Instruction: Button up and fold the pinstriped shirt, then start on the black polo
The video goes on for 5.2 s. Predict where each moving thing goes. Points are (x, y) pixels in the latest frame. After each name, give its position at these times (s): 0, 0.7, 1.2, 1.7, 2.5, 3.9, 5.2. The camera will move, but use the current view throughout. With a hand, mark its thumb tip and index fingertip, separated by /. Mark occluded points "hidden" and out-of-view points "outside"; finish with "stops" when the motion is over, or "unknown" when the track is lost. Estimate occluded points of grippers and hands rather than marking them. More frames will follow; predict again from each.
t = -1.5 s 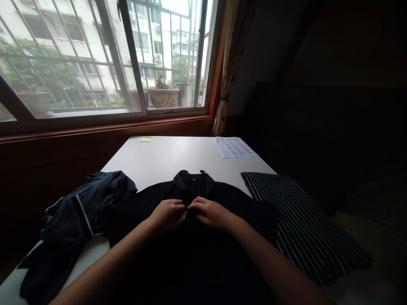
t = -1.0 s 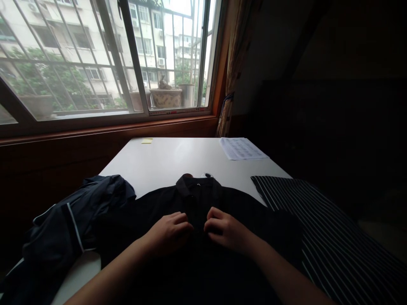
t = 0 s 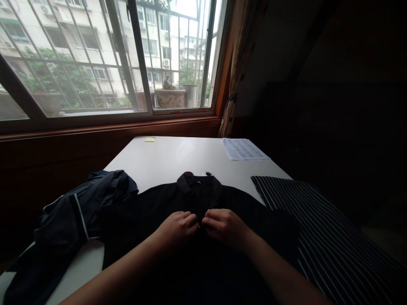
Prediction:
left hand: (195, 228)/(193, 231) (196, 226)/(193, 228) (197, 225)/(191, 232) (196, 225)/(190, 232) (195, 226)/(193, 230) (194, 228)/(195, 226) (193, 228)/(197, 221)
right hand: (207, 226)/(207, 228) (208, 225)/(203, 225) (207, 226)/(202, 225) (206, 223)/(208, 224) (202, 223)/(201, 223) (202, 223)/(201, 222) (200, 227)/(200, 227)

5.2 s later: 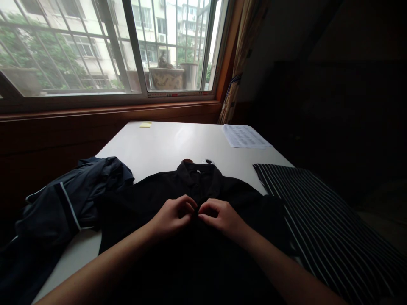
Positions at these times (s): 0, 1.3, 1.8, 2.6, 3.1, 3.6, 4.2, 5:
left hand: (193, 217)/(197, 211) (194, 216)/(194, 203) (197, 216)/(196, 205) (194, 215)/(194, 205) (196, 214)/(194, 205) (195, 212)/(194, 202) (183, 204)/(191, 198) (191, 230)/(204, 228)
right hand: (200, 217)/(201, 216) (201, 219)/(202, 220) (201, 219)/(202, 220) (199, 220)/(201, 219) (200, 217)/(202, 216) (204, 212)/(203, 211) (207, 206)/(208, 188) (214, 202)/(213, 187)

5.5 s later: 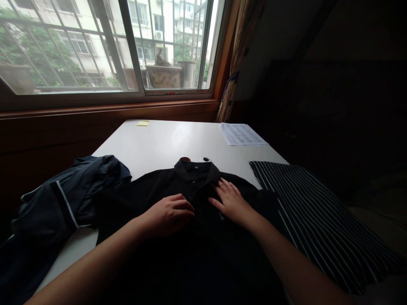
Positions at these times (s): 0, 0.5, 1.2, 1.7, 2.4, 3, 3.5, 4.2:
left hand: (189, 220)/(197, 219) (190, 220)/(198, 219) (188, 216)/(198, 215) (187, 217)/(200, 215) (187, 216)/(199, 214) (186, 216)/(199, 214) (185, 217)/(199, 215) (186, 212)/(198, 210)

